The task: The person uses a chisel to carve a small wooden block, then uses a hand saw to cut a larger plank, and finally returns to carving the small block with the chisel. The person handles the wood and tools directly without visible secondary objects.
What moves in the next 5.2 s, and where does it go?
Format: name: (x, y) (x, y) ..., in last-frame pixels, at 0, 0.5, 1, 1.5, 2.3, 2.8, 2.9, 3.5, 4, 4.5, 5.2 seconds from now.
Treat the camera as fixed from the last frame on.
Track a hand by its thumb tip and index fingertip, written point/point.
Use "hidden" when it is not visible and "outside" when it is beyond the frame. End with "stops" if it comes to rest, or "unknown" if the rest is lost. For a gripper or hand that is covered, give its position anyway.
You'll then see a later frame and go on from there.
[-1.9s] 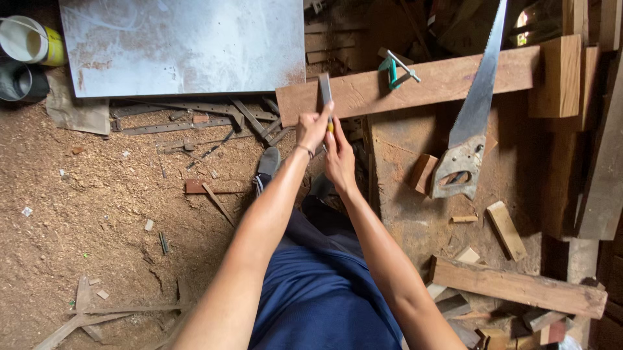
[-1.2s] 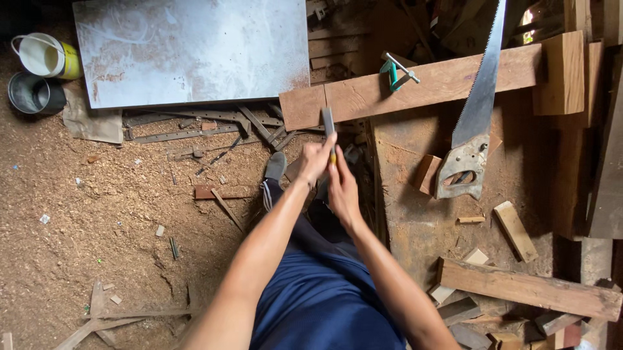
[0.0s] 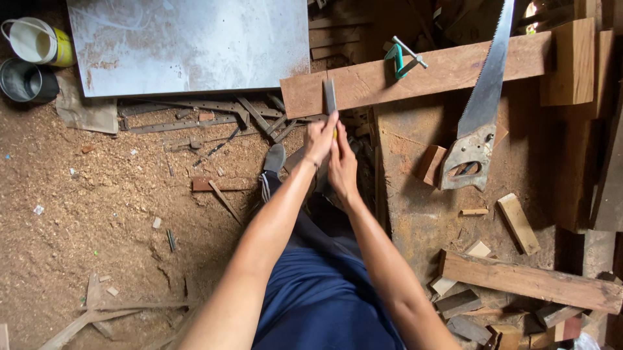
chisel with yellow handle: (333, 115) (333, 99) (335, 137) (330, 87) (331, 110) (332, 94) (331, 89) (334, 134) (330, 140) (331, 145) (330, 138)
left hand: (335, 115)/(335, 137) (335, 103)/(334, 127) (337, 134)/(337, 156) (334, 94)/(334, 117) (335, 106)/(336, 129) (334, 90)/(335, 115) (333, 89)/(335, 115) (334, 137)/(339, 151) (329, 143)/(338, 153) (332, 145)/(343, 158) (330, 135)/(340, 150)
right hand: (333, 140)/(339, 122) (334, 133)/(338, 115) (334, 165)/(340, 146) (333, 123)/(338, 104) (334, 145)/(339, 129) (332, 121)/(338, 103) (333, 120)/(337, 101) (332, 165)/(344, 142) (327, 173)/(337, 147) (329, 178)/(340, 149) (329, 163)/(338, 136)

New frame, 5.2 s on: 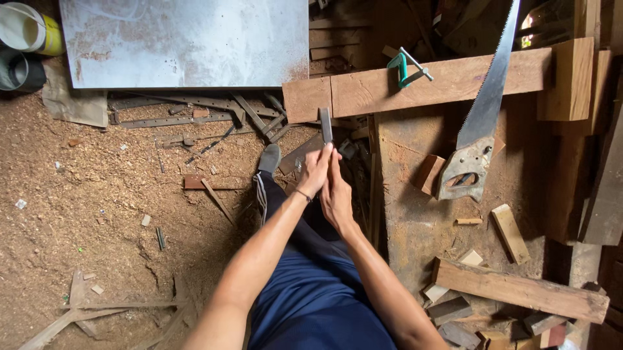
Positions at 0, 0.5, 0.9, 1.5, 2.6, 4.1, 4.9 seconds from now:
chisel with yellow handle: (328, 143) (329, 121) (329, 115) (333, 146) (327, 134) stops
left hand: (328, 139)/(338, 154) (330, 123)/(340, 139) (331, 117)/(340, 135) (334, 146)/(340, 164) (329, 130)/(335, 153) (329, 129)/(331, 154) (329, 136)/(333, 162)
right hand: (326, 168)/(336, 141) (328, 157)/(337, 130) (328, 153)/(338, 125) (332, 176)/(341, 148) (323, 170)/(337, 142) (326, 170)/(340, 141) (328, 177)/(338, 146)

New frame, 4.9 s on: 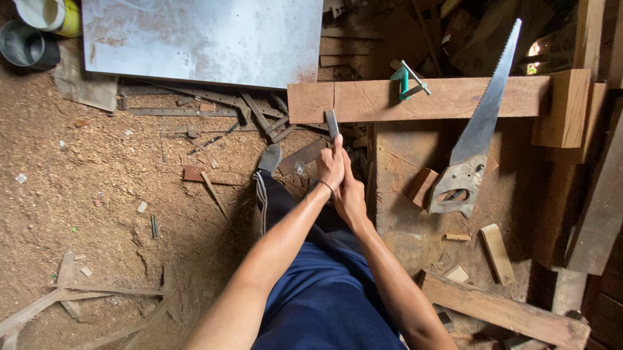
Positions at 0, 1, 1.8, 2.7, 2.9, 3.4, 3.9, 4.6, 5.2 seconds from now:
chisel with yellow handle: (337, 140) (368, 117) (383, 116) (375, 119) (377, 119) (356, 121) (384, 118) (357, 125) (354, 123)
left hand: (337, 140)/(338, 166) (378, 119)/(381, 139) (407, 117)/(397, 114) (398, 113)/(389, 121) (396, 109)/(388, 121) (386, 115)/(375, 123) (405, 114)/(397, 119) (383, 120)/(375, 124) (378, 121)/(372, 124)
right hand: (333, 179)/(346, 149) (387, 129)/(383, 115) (417, 103)/(416, 107) (415, 111)/(417, 107) (414, 109)/(415, 108) (400, 111)/(402, 108) (419, 112)/(426, 109) (396, 115)/(397, 112) (391, 121)/(394, 118)

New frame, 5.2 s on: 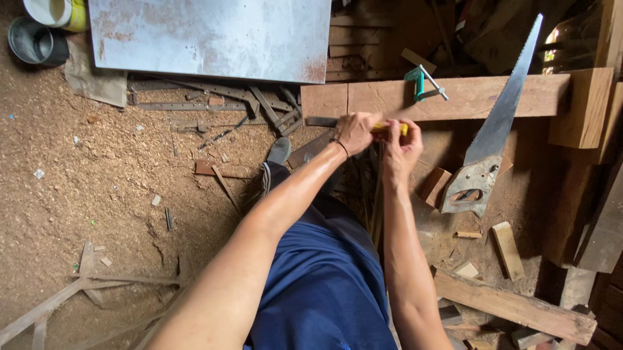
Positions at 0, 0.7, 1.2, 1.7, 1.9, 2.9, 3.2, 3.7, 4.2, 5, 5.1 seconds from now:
chisel with yellow handle: (356, 124) (341, 147) (306, 123) (308, 141) (306, 160) (310, 133) (309, 146) (307, 156) (311, 160) (321, 158) (319, 162)
left hand: (380, 121)/(374, 125) (300, 119)/(305, 114) (276, 101)/(286, 91) (281, 81)/(295, 82) (280, 82)/(293, 85) (288, 111)/(294, 87) (286, 110)/(294, 90) (286, 96)/(293, 90) (280, 104)/(289, 92) (289, 106)/(289, 96) (291, 104)/(287, 95)
right hand: (394, 123)/(396, 119) (342, 169)/(348, 145) (304, 149)/(311, 129) (306, 160)/(313, 141) (304, 173)/(312, 154) (305, 143)/(315, 126) (304, 159)/(313, 140) (301, 167)/(311, 150) (304, 175)/(314, 157) (315, 174)/(325, 158) (313, 178)/(322, 162)

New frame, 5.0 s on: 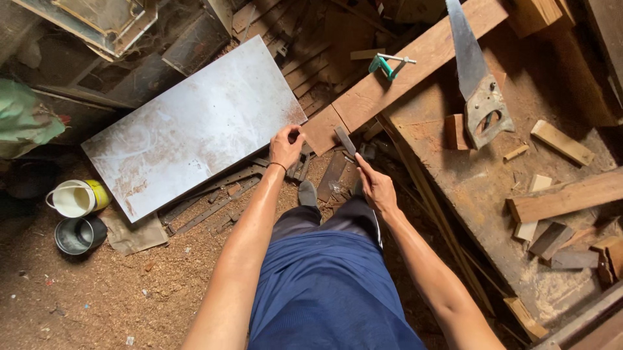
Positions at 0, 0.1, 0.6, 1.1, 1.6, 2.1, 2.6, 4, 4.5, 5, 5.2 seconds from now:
chisel with yellow handle: (355, 156) (356, 159) (338, 141) (345, 137) (351, 132) (357, 122) (384, 145) (358, 113) (373, 125) (367, 131) (368, 132)
left hand: (304, 136)/(299, 130) (305, 133)/(298, 130) (300, 134)/(297, 131) (303, 131)/(300, 133) (321, 137)/(298, 130) (314, 128)/(300, 130) (319, 129)/(302, 127) (334, 133)/(317, 115) stops
right hand: (359, 171)/(358, 153) (359, 176)/(358, 157) (341, 156)/(340, 140) (347, 152)/(348, 137) (352, 146)/(354, 130) (360, 138)/(360, 121) (386, 156)/(388, 138) (366, 118)/(362, 114) (378, 137)/(370, 121) (373, 152)/(366, 120) (372, 147)/(365, 119)

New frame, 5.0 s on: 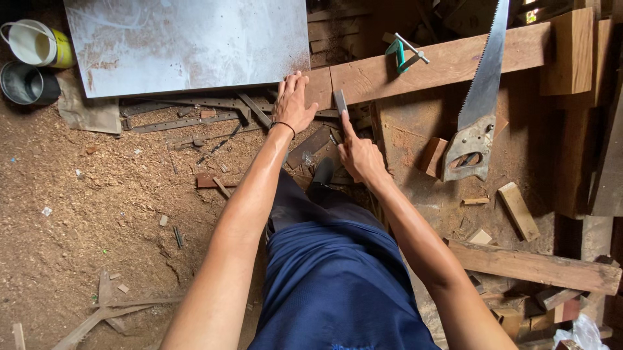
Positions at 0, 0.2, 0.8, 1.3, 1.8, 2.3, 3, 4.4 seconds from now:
chisel with yellow handle: (347, 122) (347, 123) (346, 125) (342, 114) (373, 135) (501, 182) (515, 218) (481, 265)
hand saw: (482, 94) (482, 94) (482, 94) (482, 94) (482, 94) (482, 94) (497, 100) (336, 78)
left hand: (314, 105)/(306, 81) (314, 106)/(306, 82) (316, 107)/(307, 81) (318, 106)/(308, 79) (320, 93)/(314, 80) (426, 154)/(421, 150) (488, 195)/(511, 181) (340, 186)/(329, 171)
right hand: (342, 147)/(350, 110) (343, 141)/(350, 108) (347, 139)/(346, 107) (342, 123)/(342, 92) (370, 143)/(381, 111) (482, 178)/(507, 163) (498, 213)/(519, 210) (342, 154)/(344, 164)

